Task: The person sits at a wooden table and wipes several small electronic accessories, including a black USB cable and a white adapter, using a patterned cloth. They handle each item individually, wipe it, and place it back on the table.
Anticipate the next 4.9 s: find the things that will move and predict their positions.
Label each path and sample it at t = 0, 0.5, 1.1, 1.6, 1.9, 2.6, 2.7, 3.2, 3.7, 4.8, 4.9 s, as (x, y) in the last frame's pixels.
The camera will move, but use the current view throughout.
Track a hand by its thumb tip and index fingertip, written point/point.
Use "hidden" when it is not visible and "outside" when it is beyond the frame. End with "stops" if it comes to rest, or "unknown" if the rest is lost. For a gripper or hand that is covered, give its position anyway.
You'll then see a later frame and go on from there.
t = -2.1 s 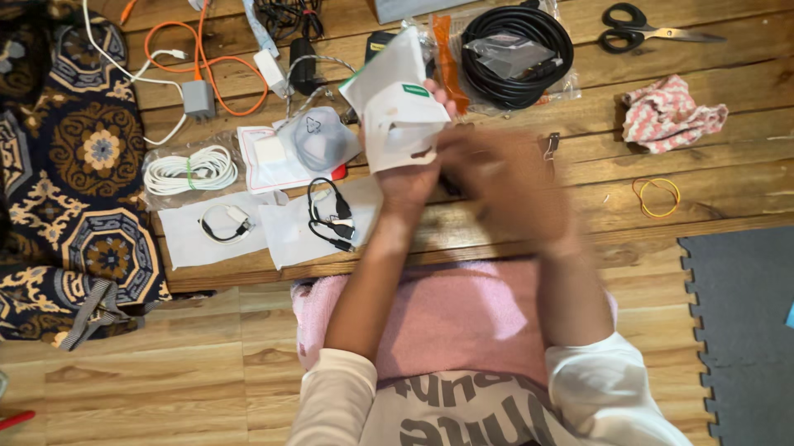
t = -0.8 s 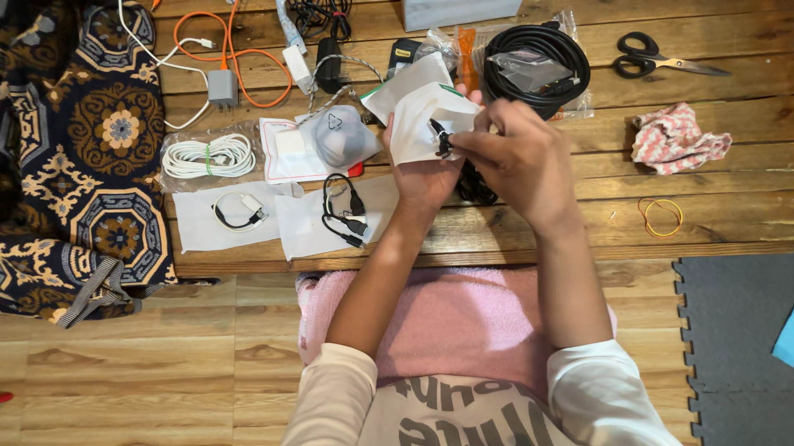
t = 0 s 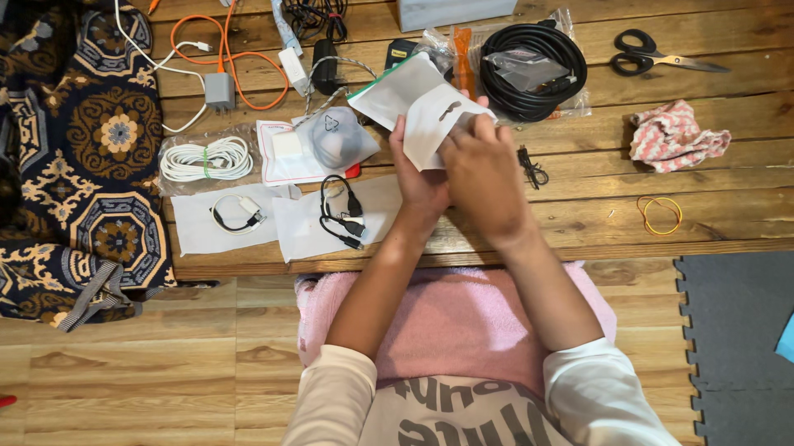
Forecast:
white zip pouch with green label: (419, 109) (434, 106) (410, 103) (413, 106) (418, 111) (418, 114) (412, 106) (399, 102) (401, 101) (398, 101) (395, 101)
small thin black cable: (532, 168) (532, 168) (522, 159) (500, 138) (441, 124) (451, 119) (434, 113) (417, 109) (420, 109) hidden hidden
short bundled black cable: (479, 150) (479, 150) (479, 150) (479, 150) (479, 150) (479, 150) (479, 150) (474, 142) (507, 121) (414, 107) (410, 108)
left hand: (396, 116)/(457, 89) (407, 121)/(463, 98) (371, 108)/(422, 77) (377, 109)/(430, 79) (386, 113)/(443, 91) (392, 118)/(442, 90) (378, 112)/(428, 80) (362, 107)/(413, 73) (365, 107)/(416, 71) (361, 106)/(411, 70) (357, 105)/(409, 71)
right hand: (451, 159)/(448, 146) (452, 156)/(448, 129) (523, 176)/(541, 164) (523, 135)/(531, 123) (447, 126)/(454, 128) (467, 125)/(461, 114) (503, 121)/(502, 112) (465, 164)/(488, 148) (518, 142)/(525, 116) (490, 146)/(499, 142) (467, 180)/(482, 172)

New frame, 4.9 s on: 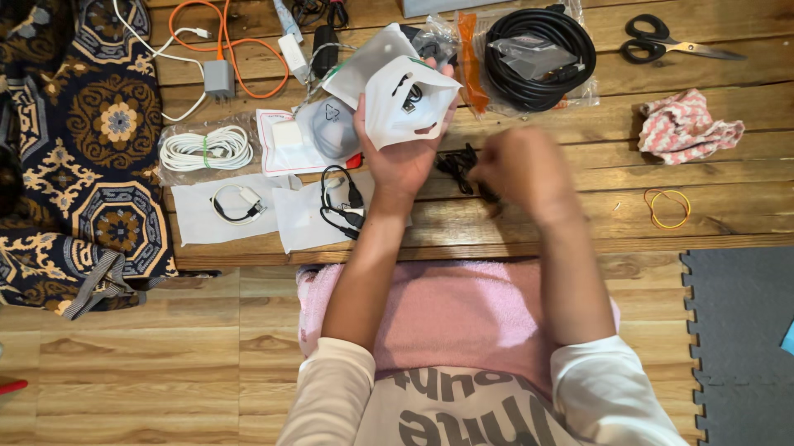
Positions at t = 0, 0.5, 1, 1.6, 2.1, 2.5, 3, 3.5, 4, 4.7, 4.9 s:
white zip pouch with green label: (397, 90) (395, 89) (409, 94) (414, 96) (395, 88) (410, 93) (428, 92) (426, 98) (424, 112) (425, 136) (427, 136)
bundled black audio cable: (454, 170) (451, 160) (471, 133) (435, 103) hidden hidden hidden hidden hidden hidden hidden
thick bundled black cable: (479, 173) (479, 173) (479, 173) (479, 173) (498, 148) (478, 131) (452, 126) hidden hidden hidden hidden
left hand: (359, 94)/(412, 59) (357, 95)/(409, 58) (373, 101)/(421, 64) (378, 108)/(428, 70) (358, 95)/(404, 60) (375, 101)/(428, 67) (398, 103)/(463, 79) (422, 128)/(454, 104) (450, 145)/(469, 114) (517, 198)/(524, 179) (465, 176)/(466, 123)
right hand: (470, 172)/(485, 164) (467, 184)/(475, 178) (496, 142)/(512, 141) (480, 113)/(490, 106) (500, 163)/(508, 150) (476, 152)/(486, 133) (453, 137)/(452, 120) (468, 141)/(466, 137) (469, 112)/(461, 105) (484, 103)/(478, 96) (486, 104)/(478, 100)

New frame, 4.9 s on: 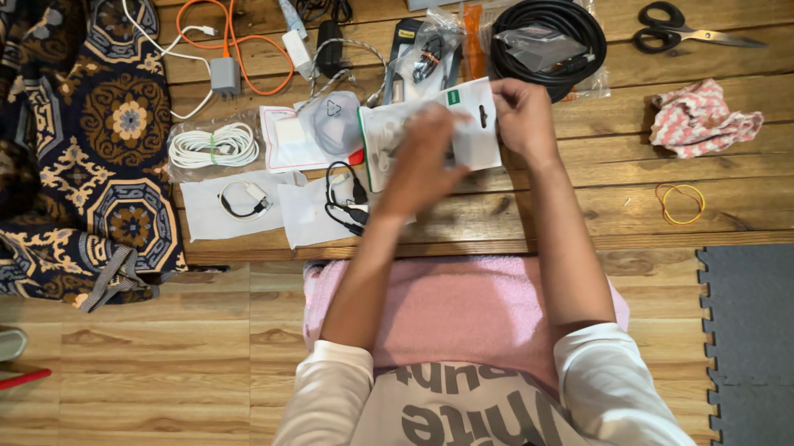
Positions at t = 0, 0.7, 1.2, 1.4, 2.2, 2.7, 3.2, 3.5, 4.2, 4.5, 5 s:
white zip pouch with green label: (429, 130) (443, 144) (446, 149) (445, 152) (445, 152) (444, 152) (443, 167) (446, 146) (452, 141) (463, 142) (461, 157)
left hand: (468, 171)/(468, 117) (450, 205)/(449, 109) (479, 194)/(451, 93) (469, 202)/(446, 87) (459, 204)/(453, 94) (477, 162)/(452, 92) (441, 112)/(441, 112) (418, 91)/(419, 92) (417, 90)/(421, 89) (454, 104)/(451, 86) (459, 116)/(457, 105)
right hand: (489, 96)/(482, 93) (487, 121)/(480, 109) (478, 133)/(468, 122) (478, 136)/(463, 132) (483, 128)/(474, 114) (492, 125)/(478, 126) (482, 133)/(485, 113) (490, 130)/(501, 92) (487, 116)/(497, 97) (493, 103)/(508, 91) (491, 117)/(504, 106)

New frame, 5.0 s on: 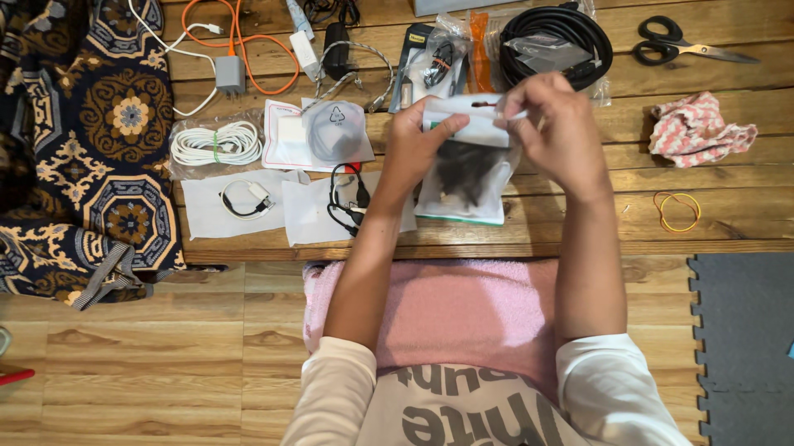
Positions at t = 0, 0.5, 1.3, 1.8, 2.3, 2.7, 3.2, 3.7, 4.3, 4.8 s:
white zip pouch with green label: (468, 159) (467, 145) (464, 143) (469, 131) (468, 136) (476, 140) (478, 135) (488, 131) (569, 133) (655, 129)
left hand: (466, 118)/(464, 108) (464, 116)/(460, 105) (465, 124)/(459, 110) (463, 115)/(450, 106) (443, 114)/(452, 114) (446, 129)/(462, 116) (431, 118)/(446, 113) (443, 111)/(439, 107) (428, 86)/(415, 86) (534, 138)/(532, 112)
right hand: (498, 120)/(511, 109) (499, 112)/(505, 103) (497, 117)/(501, 97) (506, 117)/(518, 103) (501, 121)/(500, 110) (494, 129)/(484, 119) (524, 114)/(510, 108) (534, 101)/(538, 101) (537, 85)/(528, 85) (554, 138)/(586, 87)

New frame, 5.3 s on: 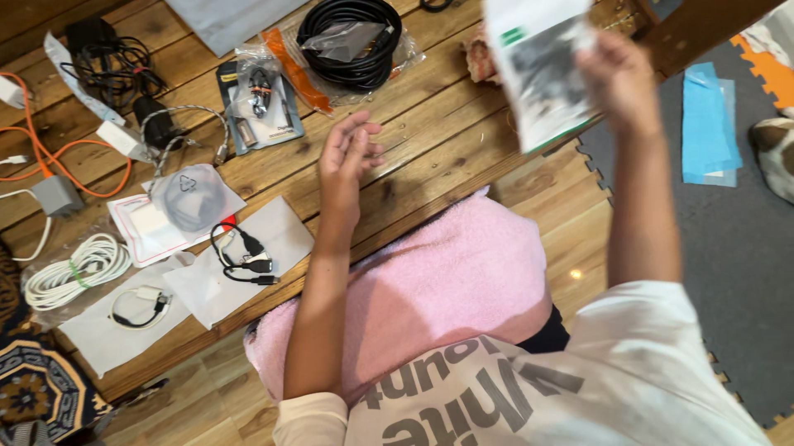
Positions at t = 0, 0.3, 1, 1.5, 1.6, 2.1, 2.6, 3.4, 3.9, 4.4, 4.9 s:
white zip pouch with green label: (546, 64) (585, 53) (544, 62) stops
black USB cable with white adapter: (242, 254) (242, 254) (242, 254) (242, 254) (242, 254) (254, 231) (310, 179) (356, 128) (297, 147) (262, 169) (256, 183)
translucent white plastic sleeve: (238, 263) (238, 263) (238, 263) (238, 263) (238, 263) (238, 263) (238, 263) (296, 205) (280, 177) (193, 218) (193, 218)
pink and white striped cloth: (481, 57) (481, 57) (481, 57) (481, 57) (481, 57) (481, 57) (481, 57) (481, 57) (481, 57) (481, 57) (422, 54)
left hand: (362, 132)/(366, 114) (374, 137)/(382, 125) (313, 141)/(313, 129) (74, 220)/(53, 214) (60, 229)/(37, 223) (77, 221)/(54, 214) (268, 209)/(255, 193) (336, 161)/(331, 156) (287, 137)/(282, 118) (281, 149)/(277, 133) (318, 152)/(311, 140)
right hand: (582, 55)/(580, 35) (630, 33)/(627, 20) (387, 90)/(379, 74) (250, 264)/(237, 246) (247, 287)/(218, 260) (285, 253)/(264, 235) (340, 199)/(323, 175) (375, 148)/(374, 125) (339, 166)/(328, 153) (417, 84)/(415, 61) (452, 63)/(444, 54)

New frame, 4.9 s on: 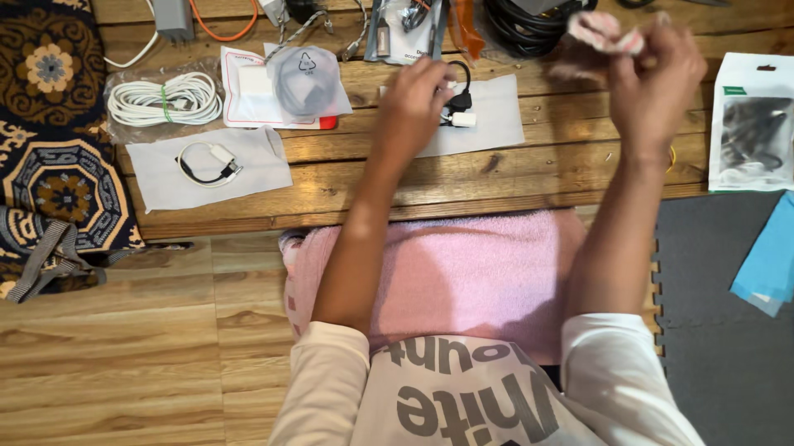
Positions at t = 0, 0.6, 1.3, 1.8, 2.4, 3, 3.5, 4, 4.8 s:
black USB cable with white adapter: (455, 97) (474, 88) (474, 88) (474, 88) (474, 88) (474, 88) hidden hidden hidden
pink and white striped cloth: (602, 43) (515, 58) (452, 60) (466, 71) (471, 78) (522, 27) (454, 65) (458, 70) (466, 79)
left hand: (452, 90)/(455, 75) (460, 112)/(466, 90) (429, 64)/(404, 40) (416, 48)/(393, 20) (397, 45)/(393, 38) (436, 69)/(444, 49) (430, 71)/(432, 36) (402, 56)/(443, 42) (436, 69)/(433, 35)
right hand: (632, 69)/(633, 55) (543, 60)/(569, 6) (489, 61)/(530, 13) (523, 52)/(523, 32) (557, 43)/(532, 41) (512, 59)/(524, 44) (515, 57)/(507, 27) (502, 51)/(504, 38) (523, 42)/(514, 42)

